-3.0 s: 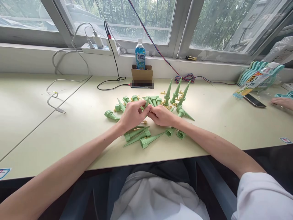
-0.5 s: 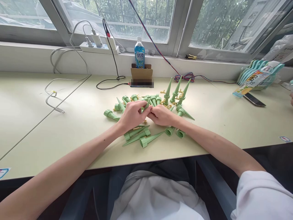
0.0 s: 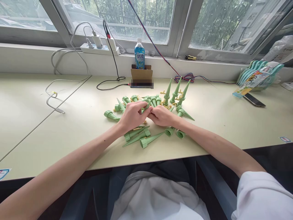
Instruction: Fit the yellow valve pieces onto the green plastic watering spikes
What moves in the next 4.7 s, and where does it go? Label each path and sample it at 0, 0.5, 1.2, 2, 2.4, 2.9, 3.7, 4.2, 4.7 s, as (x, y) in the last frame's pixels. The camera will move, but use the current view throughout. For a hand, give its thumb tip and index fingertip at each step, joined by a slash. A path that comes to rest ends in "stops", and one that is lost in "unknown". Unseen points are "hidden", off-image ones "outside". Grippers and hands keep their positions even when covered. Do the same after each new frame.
left hand: (151, 108)/(142, 114) (151, 108)/(142, 114) (151, 108)/(142, 114) (150, 108)/(143, 114) (150, 109)/(148, 111) (150, 105)/(149, 108) (152, 104)/(149, 106) (152, 105)/(150, 106) (151, 106)/(149, 108)

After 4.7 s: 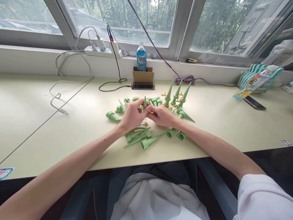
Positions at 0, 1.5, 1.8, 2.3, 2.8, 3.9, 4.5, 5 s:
green plastic watering spike: (145, 106) (143, 105) (139, 103) (144, 110) (144, 108) (141, 106) (138, 101) (146, 113)
yellow valve piece: (152, 112) (148, 111) (145, 108) (148, 115) (149, 115) (145, 113) (141, 114) (150, 116)
yellow valve piece: hidden hidden hidden hidden hidden (146, 122) (145, 121) (150, 108)
left hand: (153, 107)/(150, 110) (151, 106)/(147, 108) (148, 100)/(145, 104) (150, 109)/(145, 114) (153, 109)/(150, 113) (148, 104)/(142, 112) (144, 98)/(137, 109) (150, 110)/(141, 117)
right hand: (146, 114)/(151, 118) (146, 113)/(153, 118) (148, 114)/(151, 114) (153, 109)/(151, 112) (155, 104)/(152, 105) (153, 106)/(154, 109) (146, 118)/(146, 119) (153, 113)/(152, 114)

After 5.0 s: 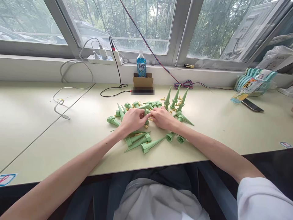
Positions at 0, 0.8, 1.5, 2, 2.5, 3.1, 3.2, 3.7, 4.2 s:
green plastic watering spike: (146, 117) (144, 124) stops
yellow valve piece: (151, 112) (150, 106) stops
left hand: (150, 115)/(141, 121) (149, 106)/(146, 110) (148, 107)/(148, 112) (151, 109)/(151, 110) (148, 107)/(148, 111) (147, 105)/(147, 110) (147, 106)/(147, 110) (150, 107)/(148, 109) (150, 113)/(148, 115)
right hand: (153, 117)/(153, 118) (153, 107)/(153, 110) (152, 109)/(151, 112) (154, 108)/(152, 110) (152, 110)/(151, 110) (153, 109)/(151, 108) stops

